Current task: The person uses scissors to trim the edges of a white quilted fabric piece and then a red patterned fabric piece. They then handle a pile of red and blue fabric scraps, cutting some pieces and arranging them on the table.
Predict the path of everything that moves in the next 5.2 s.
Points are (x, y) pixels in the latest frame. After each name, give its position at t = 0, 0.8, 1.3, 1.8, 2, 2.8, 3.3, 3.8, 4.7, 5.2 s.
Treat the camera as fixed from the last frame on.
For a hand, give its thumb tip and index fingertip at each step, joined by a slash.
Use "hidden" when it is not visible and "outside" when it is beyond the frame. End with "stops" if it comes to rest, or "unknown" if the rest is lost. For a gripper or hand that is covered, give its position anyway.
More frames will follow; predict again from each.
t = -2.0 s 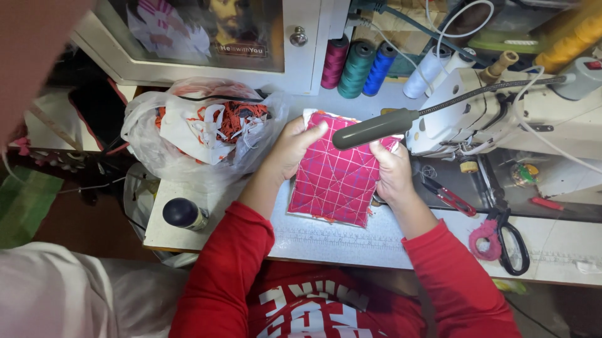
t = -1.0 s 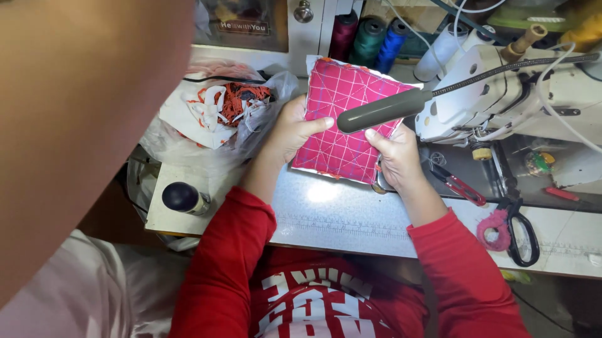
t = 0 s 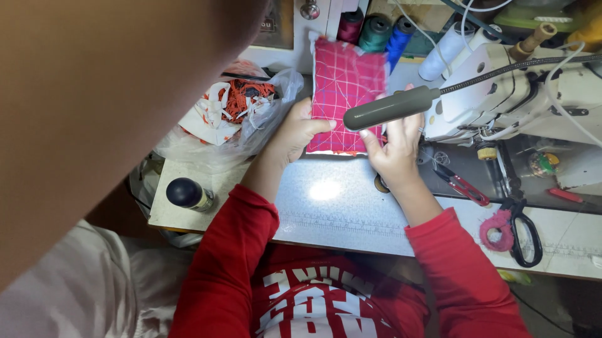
pink quilted fabric square: (346, 98) (337, 138) (337, 126) (336, 143) (331, 141) (329, 160) (342, 171) stops
red thread snips: (462, 185) (462, 185) (462, 185) (462, 185) (462, 185) (462, 185) (461, 185) (449, 185) (379, 151) (377, 151)
left hand: (341, 124)/(339, 105) (322, 134)/(330, 125) (313, 101)/(300, 66) (319, 127)/(319, 107) (319, 131)/(321, 107) (320, 143)/(327, 125) (322, 135)/(340, 108) (361, 148)/(363, 149) (362, 135)/(361, 133) (365, 137)/(363, 130)
right hand: (362, 127)/(380, 95) (380, 122)/(385, 99) (371, 125)/(384, 108) (376, 121)/(385, 114) (370, 123)/(380, 115) (374, 139)/(372, 143) (467, 196)/(473, 179) (464, 189)/(449, 179) (375, 157)/(384, 154) (372, 154)/(383, 152)

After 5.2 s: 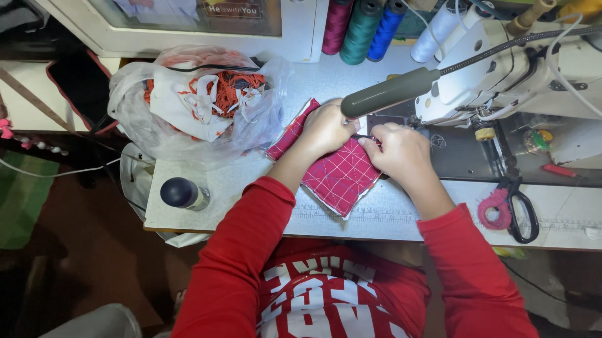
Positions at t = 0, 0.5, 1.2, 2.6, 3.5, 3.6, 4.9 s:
pink quilted fabric square: (331, 163) (333, 162) (328, 157) (335, 170) (339, 176) (339, 176) (334, 177)
red thread snips: (370, 139) (373, 137) (372, 135) (374, 135) (370, 141) (370, 141) (371, 125)
left hand: (356, 126)/(354, 119) (350, 119)/(354, 116) (252, 77)/(250, 78) (335, 132)/(335, 122) (342, 144)/(355, 124) (342, 144)/(354, 124) (260, 84)/(246, 54)
right hand: (365, 143)/(375, 140) (367, 143)/(376, 137) (367, 140)/(376, 135) (361, 142)/(371, 130) (360, 143)/(367, 146) (359, 143)/(367, 147) (376, 134)/(371, 116)

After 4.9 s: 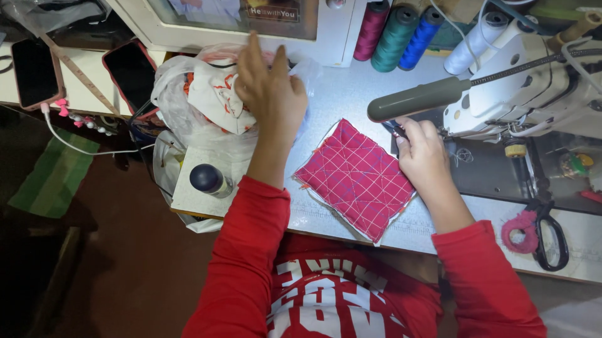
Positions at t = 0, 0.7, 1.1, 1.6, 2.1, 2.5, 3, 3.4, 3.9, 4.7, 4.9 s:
pink quilted fabric square: (356, 179) (361, 182) (356, 180) (359, 178) (354, 163) (357, 142) (362, 155) (367, 164) (367, 164) (367, 176) (367, 176)
red thread snips: (398, 131) (417, 139) (429, 144) stops
left hand: (293, 82)/(283, 52) (361, 128)/(359, 129) (284, 80)/(283, 79) (363, 139)/(363, 130) (313, 84)/(314, 85) (280, 82)/(285, 70) (353, 123)/(358, 104) (366, 126)/(370, 110) (369, 125)/(374, 113) (373, 132)/(376, 123) (369, 127)/(374, 117)
right hand: (403, 140)/(399, 122) (374, 139)/(373, 138) (367, 151)/(370, 142) (370, 143)/(373, 139) (374, 133)/(374, 128) (388, 119)/(386, 104) (381, 128)/(387, 98) (385, 125)/(388, 108) (384, 124)/(387, 109) (378, 127)/(381, 121) (377, 128)/(380, 124)

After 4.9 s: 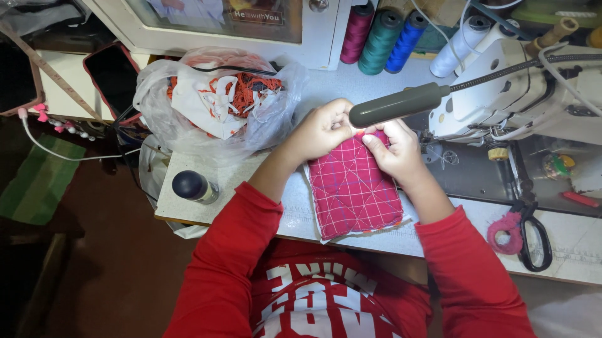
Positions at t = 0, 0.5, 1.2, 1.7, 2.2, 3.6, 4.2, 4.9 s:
pink quilted fabric square: (354, 183) (351, 195) (351, 192) (351, 186) (354, 183) (347, 182) (351, 173) (346, 164)
left hand: (355, 133)/(360, 124) (350, 143)/(356, 124) (350, 142)/(358, 124) (340, 131)/(350, 113) (345, 147)/(351, 131) (349, 135)/(351, 130) (338, 126)/(340, 109) (338, 132)/(340, 104)
right hand: (363, 135)/(366, 130) (352, 145)/(355, 144) (359, 140)/(362, 133) (365, 135)/(369, 130) (367, 131)/(372, 126) (360, 135)/(361, 125) (373, 126)/(371, 128) (376, 118)/(376, 121)

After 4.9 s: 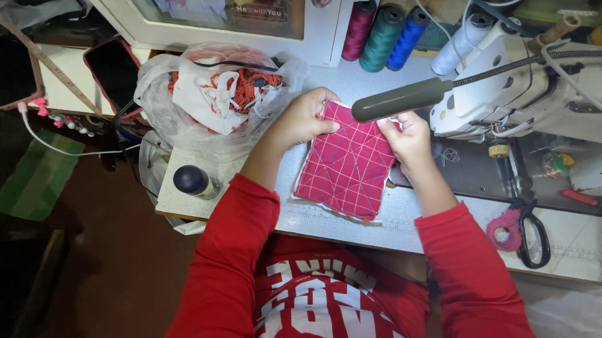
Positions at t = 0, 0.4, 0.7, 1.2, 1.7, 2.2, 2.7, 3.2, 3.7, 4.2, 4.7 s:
pink quilted fabric square: (347, 162) (343, 155) (347, 145) (348, 127) (347, 127) (354, 137) (356, 122) (344, 132) (343, 137) (341, 132) (342, 130)
left hand: (340, 130)/(341, 102) (341, 119)/(341, 94) (350, 129)/(350, 104) (345, 116)/(343, 92) (341, 108)/(339, 92) (349, 115)/(351, 104) (341, 96)/(345, 92) (319, 75)/(318, 55) (368, 153)/(364, 122) (366, 150)/(371, 113) (320, 149)/(322, 117)
right hand: (377, 116)/(377, 119) (381, 114)/(378, 116) (392, 107)/(389, 105) (367, 131)/(368, 108) (370, 125)/(367, 112) (391, 105)/(368, 117) (398, 108)/(366, 110) (370, 131)/(366, 113) (367, 132)/(375, 95) (325, 134)/(320, 117) (324, 130)/(320, 115)

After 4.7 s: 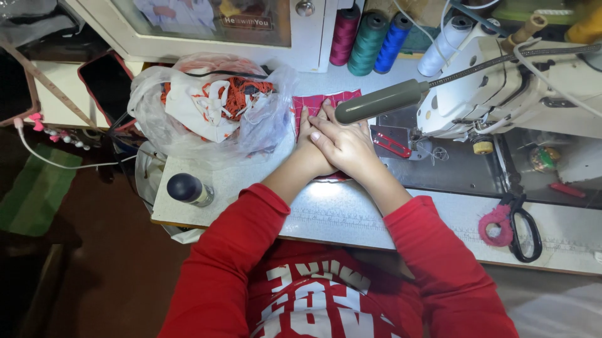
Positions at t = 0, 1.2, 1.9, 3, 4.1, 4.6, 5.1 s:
pink quilted fabric square: (331, 134) (329, 136) (326, 138) (329, 146) (336, 162) (334, 162) (334, 151)
left hand: (310, 153)/(311, 121) (357, 133)/(350, 108) (342, 143)/(343, 118) (320, 116)/(327, 97) (334, 122)/(339, 112) (330, 121)/(333, 104) (327, 113)/(324, 88)
right hand: (313, 134)/(309, 119) (318, 142)/(313, 121) (317, 140)/(314, 112) (328, 132)/(333, 99) (341, 117)/(343, 115) (349, 113)/(348, 111) (354, 106)/(359, 100)

